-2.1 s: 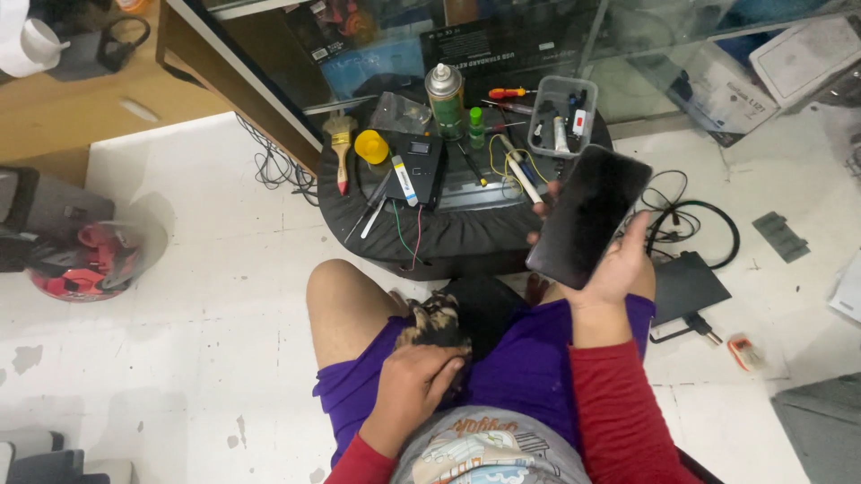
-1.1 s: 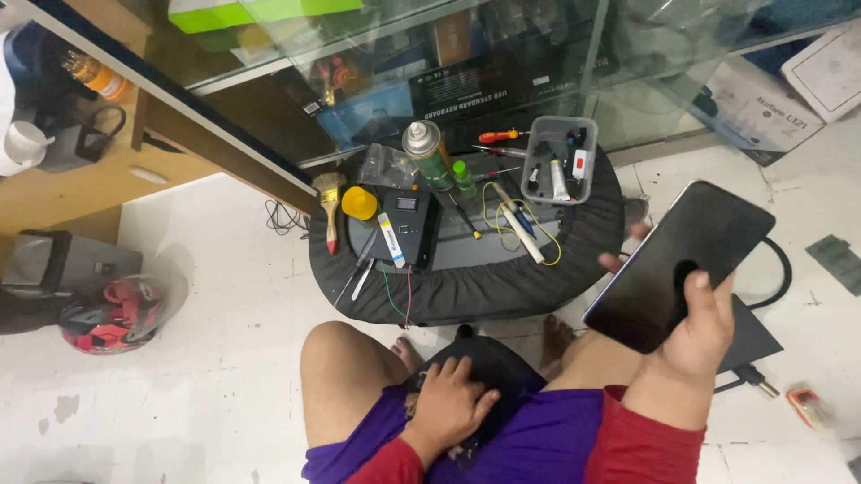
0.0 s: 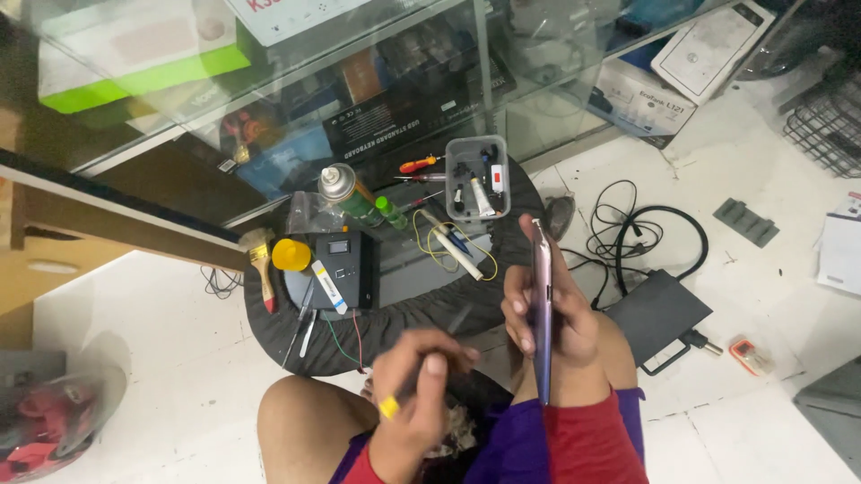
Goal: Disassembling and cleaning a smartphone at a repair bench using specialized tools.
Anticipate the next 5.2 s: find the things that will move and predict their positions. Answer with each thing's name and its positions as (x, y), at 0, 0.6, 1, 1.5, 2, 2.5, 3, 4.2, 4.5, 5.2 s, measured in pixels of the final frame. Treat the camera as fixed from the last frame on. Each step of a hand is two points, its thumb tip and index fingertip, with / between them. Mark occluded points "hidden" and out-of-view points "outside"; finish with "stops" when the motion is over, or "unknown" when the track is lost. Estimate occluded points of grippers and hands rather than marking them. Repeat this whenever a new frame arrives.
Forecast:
pink-purple smartphone: (542, 309) (532, 302) (532, 300) (524, 298) stops
black screwdriver with yellow cap: (410, 386) (506, 395) (505, 392) (490, 383) (489, 387) (488, 383) (499, 376) (495, 357) (475, 348) (453, 336)
left hand: (434, 357)/(459, 357) (526, 370)/(521, 338) (524, 363)/(518, 340) (511, 352)/(510, 327) (508, 355)/(509, 328) (510, 353)/(509, 328) (513, 346)/(513, 318) (515, 333)/(509, 306) (496, 330)/(490, 311) (474, 319)/(477, 314)
right hand: (551, 292)/(527, 221) (550, 296)/(524, 223) (546, 294)/(528, 221) (536, 294)/(531, 220) (534, 294)/(528, 225) (533, 291)/(526, 220) (532, 285)/(522, 223) (538, 280)/(533, 220) (536, 281)/(536, 221) (530, 282)/(530, 220)

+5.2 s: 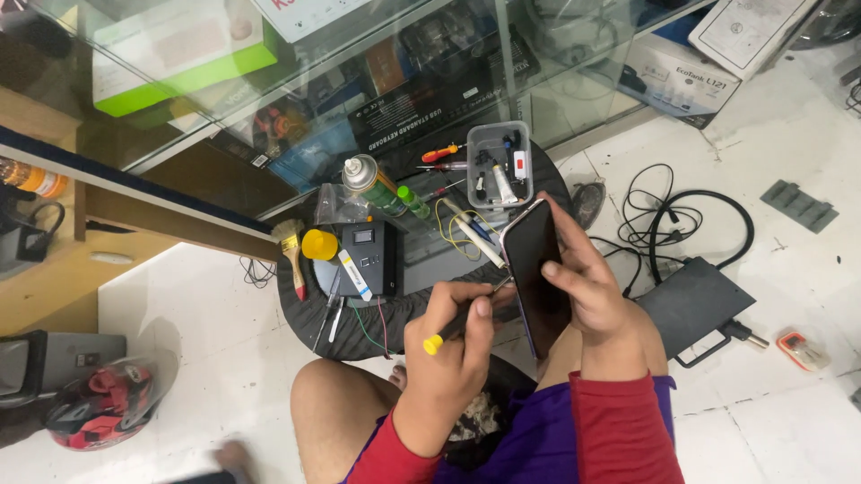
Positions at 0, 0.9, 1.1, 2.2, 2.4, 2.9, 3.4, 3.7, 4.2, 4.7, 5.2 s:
pink-purple smartphone: (537, 278) (555, 217) (548, 216) (487, 233) (477, 240) (528, 242) (523, 235) (523, 240) (529, 239) (535, 238) (533, 255)
black screwdriver with yellow cap: (461, 316) (424, 261) (420, 253) (417, 268) stops
black and beige patterned cloth: (478, 419) (478, 419) (478, 419) (478, 419) (453, 423) (449, 418) (476, 348) (470, 286) (488, 215) (524, 309) (456, 335)
left hand: (482, 299)/(487, 295) (437, 291)/(425, 260) (436, 280)/(425, 252) (376, 316)/(377, 310) (468, 412)/(461, 370) (428, 377)/(427, 395) (385, 300)/(429, 283) (475, 320)/(484, 267) (547, 241)/(508, 180) (553, 359)/(566, 313) (407, 320)/(430, 295)
right hand: (544, 264)/(545, 203) (563, 210)/(576, 170) (556, 207)/(568, 167) (492, 228)/(477, 180) (480, 237)/(471, 181) (583, 222)/(471, 185) (560, 205)/(494, 173) (571, 220)/(507, 167) (561, 217)/(520, 165) (573, 219)/(533, 168) (577, 224)/(522, 176)

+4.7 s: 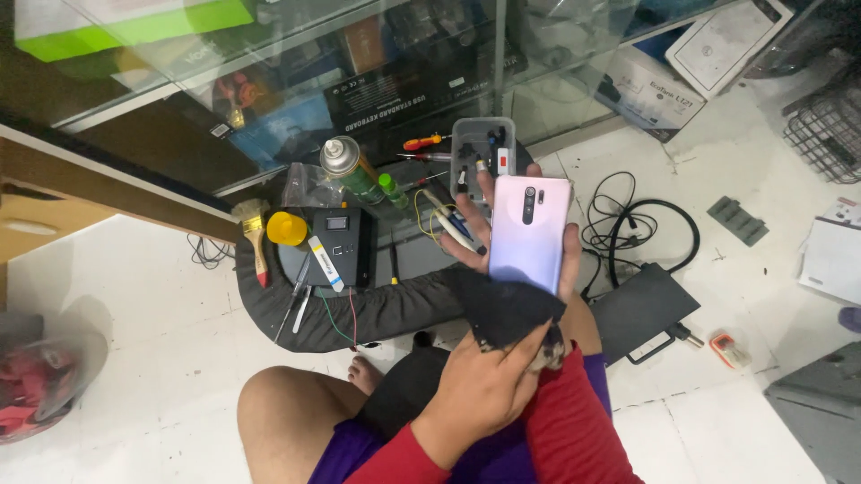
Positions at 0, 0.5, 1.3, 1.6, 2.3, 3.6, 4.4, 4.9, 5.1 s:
pink-purple smartphone: (529, 242) (526, 259) (527, 260) (529, 266) (532, 267) (536, 218) (514, 246) (528, 231) (517, 235)
black and beige patterned cloth: (509, 312) (437, 334) (479, 247) (477, 255) (475, 272) (502, 270) (476, 329) (474, 295) (461, 272)
left hand: (535, 362)/(552, 318) (388, 318)/(410, 291) (503, 276)/(496, 227) (499, 293)/(496, 245) (495, 324)/(512, 279) (553, 315)/(540, 296) (456, 282)/(450, 317) (503, 357)/(508, 326) (501, 337)/(502, 299)
right hand: (570, 226)/(531, 170) (574, 232)/(519, 177) (558, 243)/(507, 182) (559, 250)/(501, 203) (569, 252)/(516, 199) (594, 225)/(551, 164) (576, 220)/(499, 183) (587, 212)/(521, 173) (567, 211)/(495, 181)

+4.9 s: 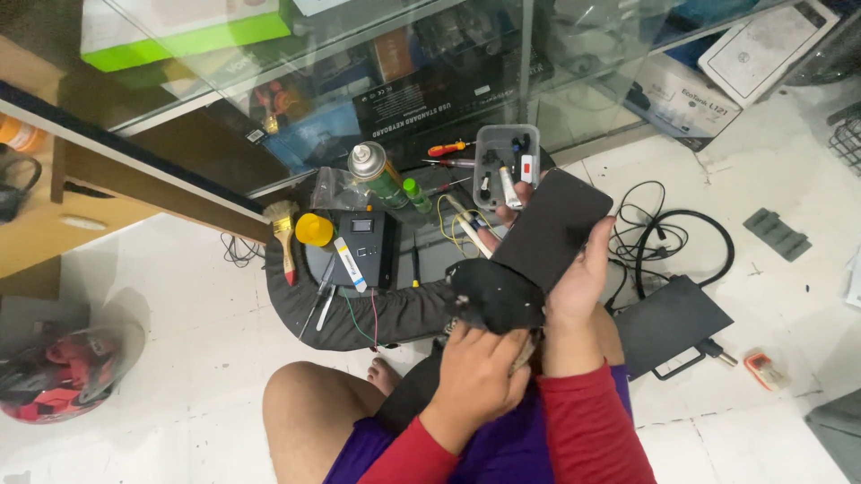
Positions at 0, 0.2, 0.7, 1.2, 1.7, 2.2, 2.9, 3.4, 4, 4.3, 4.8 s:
pink-purple smartphone: (550, 235) (539, 240) (530, 247) (511, 245) (479, 223) (453, 233) (488, 235) (536, 260) (531, 259) (511, 228) (545, 242)
black and beige patterned cloth: (495, 298) (483, 276) (483, 293) (472, 266) (462, 266) (438, 276) (448, 266) (466, 337) (496, 341) (508, 273) (509, 274)
left hand: (522, 361)/(528, 330) (520, 341)/(523, 303) (510, 349)/(508, 317) (506, 321)/(495, 285) (529, 328)/(514, 285) (505, 342)/(492, 304) (498, 312)/(474, 276) (476, 399)/(486, 409) (526, 395)/(521, 380) (573, 337)/(545, 303) (558, 329)/(533, 298)
right hand: (611, 218)/(544, 178) (590, 217)/(519, 186) (580, 220)/(518, 193) (563, 220)/(514, 212) (525, 215)/(455, 214) (518, 231)/(434, 213) (545, 240)/(460, 206) (591, 232)/(528, 192) (582, 230)/(534, 187) (590, 235)/(515, 202) (606, 244)/(546, 226)

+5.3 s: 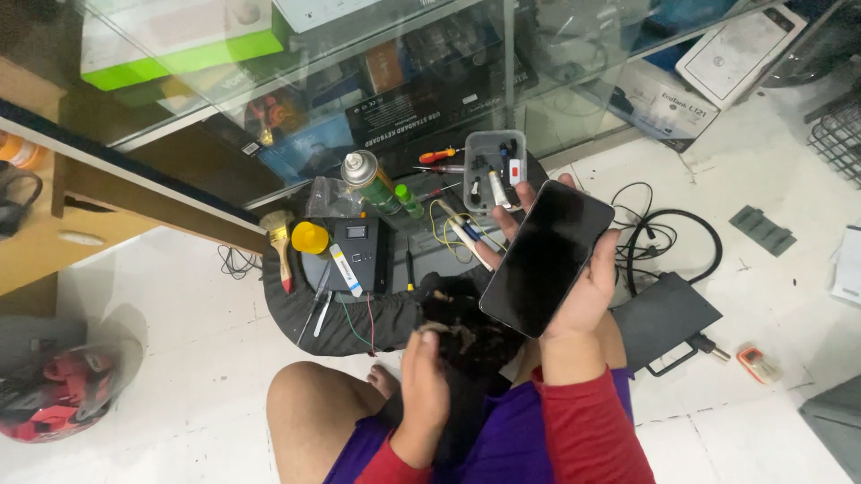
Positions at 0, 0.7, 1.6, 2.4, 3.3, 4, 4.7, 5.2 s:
pink-purple smartphone: (546, 258) (521, 248) (530, 216) (515, 261) (502, 268) (516, 314) (524, 271) (504, 268)
black and beige patterned cloth: (464, 329) (470, 295) (510, 260) (520, 313) (508, 328) (482, 296) (428, 334) (477, 308)
left hand: (425, 335)/(442, 353) (509, 340)/(499, 330) (586, 319)/(559, 275) (590, 382)/(583, 331) (543, 393)/(532, 337) (485, 342)/(492, 267) (427, 361)/(394, 355) (504, 345)/(514, 333)
right hand: (612, 231)/(563, 178) (556, 248)/(527, 187) (576, 228)/(509, 194) (520, 232)/(477, 265) (529, 261)/(495, 273) (528, 367)/(501, 272) (558, 232)/(523, 236) (508, 252)/(513, 209)

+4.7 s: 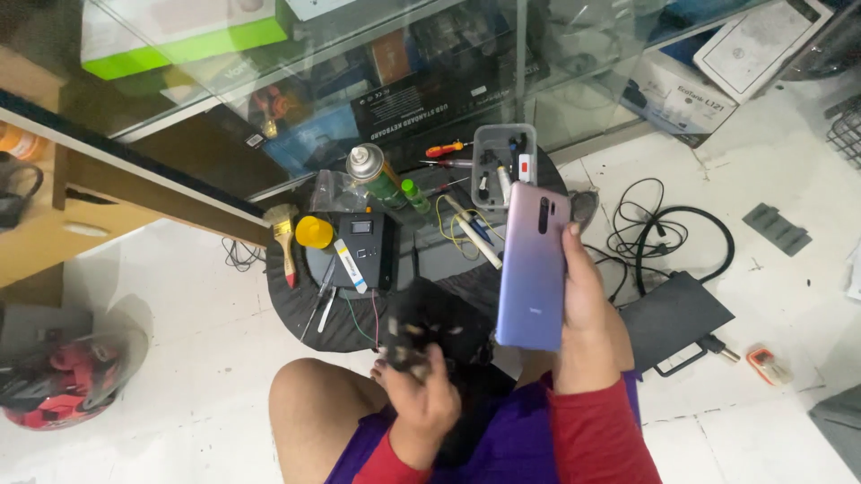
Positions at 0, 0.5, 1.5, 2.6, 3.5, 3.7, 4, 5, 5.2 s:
pink-purple smartphone: (534, 268) (514, 265) (544, 271) (560, 264) (548, 312) (537, 319) (575, 312) (493, 263) (483, 258)
black and beige patterned cloth: (433, 329) (482, 309) (485, 336) (510, 311) (456, 396) (414, 367) (431, 438) (432, 408) (432, 408)
left hand: (433, 357)/(399, 350) (514, 346)/(524, 332) (488, 348)/(495, 354) (547, 360)/(552, 343) (514, 433)/(508, 412) (475, 395)/(477, 381) (429, 414)/(435, 423) (356, 260)/(343, 267) (352, 261)/(339, 263)
right hand: (572, 228)/(534, 231) (519, 249)/(524, 203) (574, 228)/(526, 194) (596, 247)/(562, 196) (601, 286)/(573, 256) (583, 294)/(555, 265) (630, 287)/(583, 251) (491, 199)/(489, 202) (518, 224)/(502, 206)

